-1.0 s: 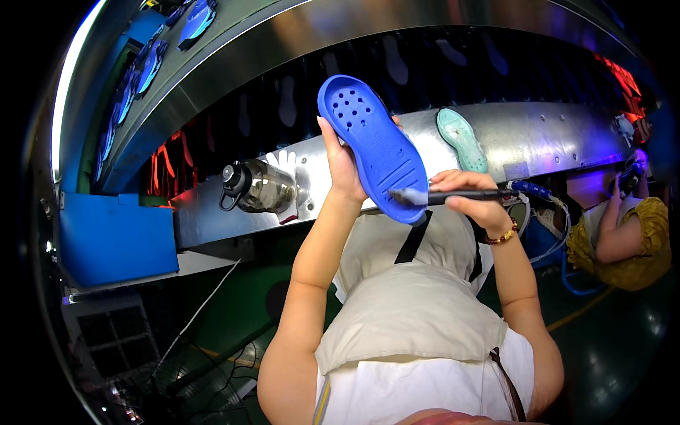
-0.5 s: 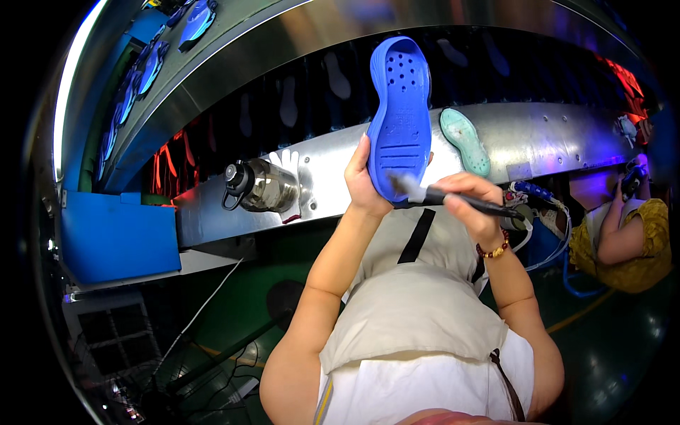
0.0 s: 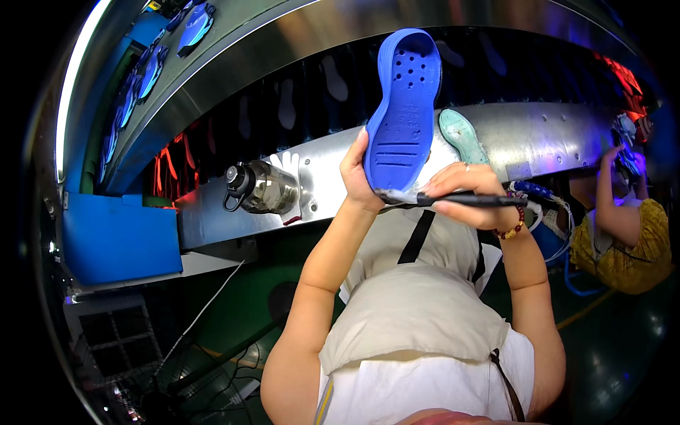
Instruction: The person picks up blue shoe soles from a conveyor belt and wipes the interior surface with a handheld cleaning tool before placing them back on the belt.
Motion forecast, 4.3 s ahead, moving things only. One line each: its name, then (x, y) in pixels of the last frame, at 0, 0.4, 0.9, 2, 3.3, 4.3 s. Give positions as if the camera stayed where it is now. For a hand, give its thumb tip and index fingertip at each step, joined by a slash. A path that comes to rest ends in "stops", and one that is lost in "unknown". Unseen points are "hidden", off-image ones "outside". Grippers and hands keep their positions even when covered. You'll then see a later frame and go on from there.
blue shoe sole: (404, 115) (436, 146) (428, 179) (409, 156) outside outside
black-handled cleaning brush: (452, 199) (458, 198) (481, 207) (462, 127) (498, 155) hidden
left hand: (361, 128)/(400, 113) (397, 130)/(430, 138) (407, 158)/(420, 168) (390, 150)/(410, 150) (232, 17)/outside (339, 4)/(324, 5)
right hand: (440, 205)/(436, 192) (449, 212)/(441, 199) (470, 221)/(460, 214) (453, 119)/(448, 123) (519, 150)/(504, 148) unknown

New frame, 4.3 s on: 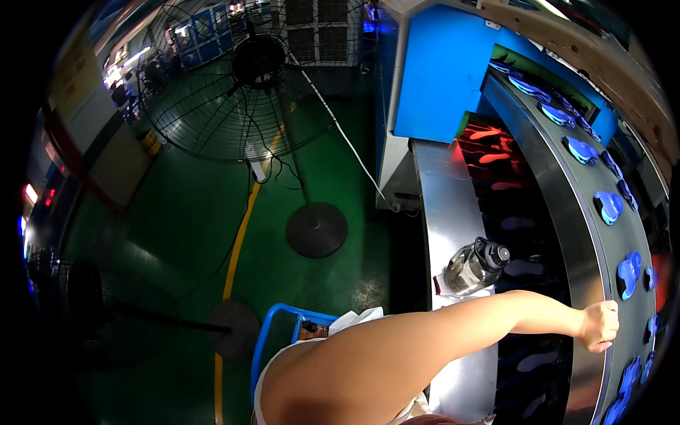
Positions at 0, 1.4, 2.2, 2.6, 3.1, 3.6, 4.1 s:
left hand: (602, 347)/(605, 336) (601, 352)/(603, 345) (602, 348)/(621, 335) (604, 353)/(623, 334) (602, 348)/(616, 342) (605, 337)/(609, 338) (603, 397)/(628, 374)

